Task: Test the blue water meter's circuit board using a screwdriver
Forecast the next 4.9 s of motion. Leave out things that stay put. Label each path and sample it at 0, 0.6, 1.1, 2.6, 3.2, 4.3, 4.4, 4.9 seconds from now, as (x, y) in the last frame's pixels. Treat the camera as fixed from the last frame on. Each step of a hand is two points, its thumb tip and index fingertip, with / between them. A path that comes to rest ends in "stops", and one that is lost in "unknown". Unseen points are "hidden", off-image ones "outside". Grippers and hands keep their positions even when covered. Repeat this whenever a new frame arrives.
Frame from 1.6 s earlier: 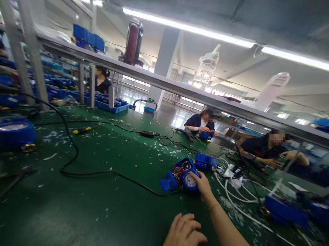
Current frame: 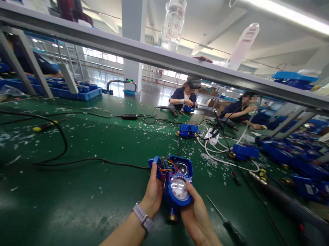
blue water meter: (177, 183) (175, 182) (175, 182) (182, 174) (179, 176) stops
LCD circuit board in blue casing: (156, 165) (154, 159) (154, 160) (189, 193) (189, 186) stops
left hand: (155, 162)/(169, 162) (154, 160)/(167, 160) (156, 160)/(161, 160) (174, 189)/(180, 174) (176, 191)/(175, 167) (178, 193)/(179, 169) (177, 193)/(179, 169) (175, 193)/(180, 176)
right hand: (186, 180)/(182, 180) (196, 177)/(192, 172) (189, 176)/(189, 164) (190, 217)/(199, 174) (186, 197)/(201, 174) (183, 196)/(200, 172) stops

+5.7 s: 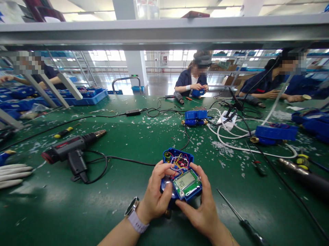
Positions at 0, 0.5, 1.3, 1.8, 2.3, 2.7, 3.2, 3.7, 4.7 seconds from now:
blue water meter: (174, 172) (174, 172) (176, 172) (173, 172) (171, 172) (173, 174) (176, 174) (171, 166) (180, 165)
LCD circuit board in blue casing: (187, 184) (189, 183) (196, 179) (189, 178) (187, 178) (192, 180) (199, 173) (189, 173) (190, 193)
left hand: (168, 182)/(172, 167) (171, 183)/(174, 176) (177, 189)/(181, 183) (177, 183)/(175, 181) (174, 179)/(171, 180) (176, 184)/(177, 181) (186, 195)/(173, 163) (175, 185)/(161, 151) (169, 175)/(166, 154)
right hand: (180, 194)/(197, 167) (184, 196)/(201, 166) (202, 193)/(209, 162) (196, 192)/(198, 164) (189, 191)/(195, 164) (187, 189)/(199, 164) (213, 166)/(204, 160) (199, 171)/(193, 165) (196, 204)/(187, 191)

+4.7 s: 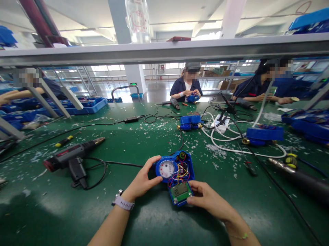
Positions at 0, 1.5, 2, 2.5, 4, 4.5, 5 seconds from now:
LCD circuit board in blue casing: (181, 193) (176, 185) (178, 186) (182, 184) (181, 190) stops
left hand: (163, 178)/(161, 157) (170, 179)/(165, 176) (171, 180)/(166, 178) (177, 194)/(171, 172) (172, 179)/(175, 178) (179, 203)/(181, 181) (183, 208)/(179, 177)
right hand: (186, 202)/(179, 191) (184, 176)/(180, 177) unknown

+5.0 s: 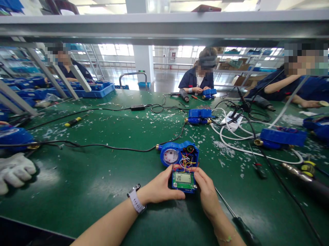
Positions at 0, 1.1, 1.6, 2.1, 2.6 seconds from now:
LCD circuit board in blue casing: (184, 180) (187, 188) (186, 187) (183, 187) (183, 188)
left hand: (186, 200)/(184, 169) (186, 207)/(185, 177) (186, 206)/(185, 176) (185, 207)/(186, 172) (178, 181)/(186, 172)
right hand: (194, 171)/(188, 173) (192, 171)/(194, 182) (190, 173)/(187, 178) (186, 179)/(183, 175) (189, 183)/(181, 176)

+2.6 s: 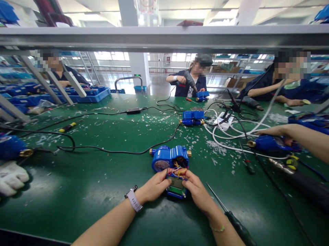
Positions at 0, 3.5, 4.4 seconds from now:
left hand: (172, 180)/(180, 171) (172, 190)/(171, 171) (179, 204)/(179, 177)
right hand: (182, 181)/(175, 175) (183, 180)/(181, 170) (236, 229)/(229, 216)

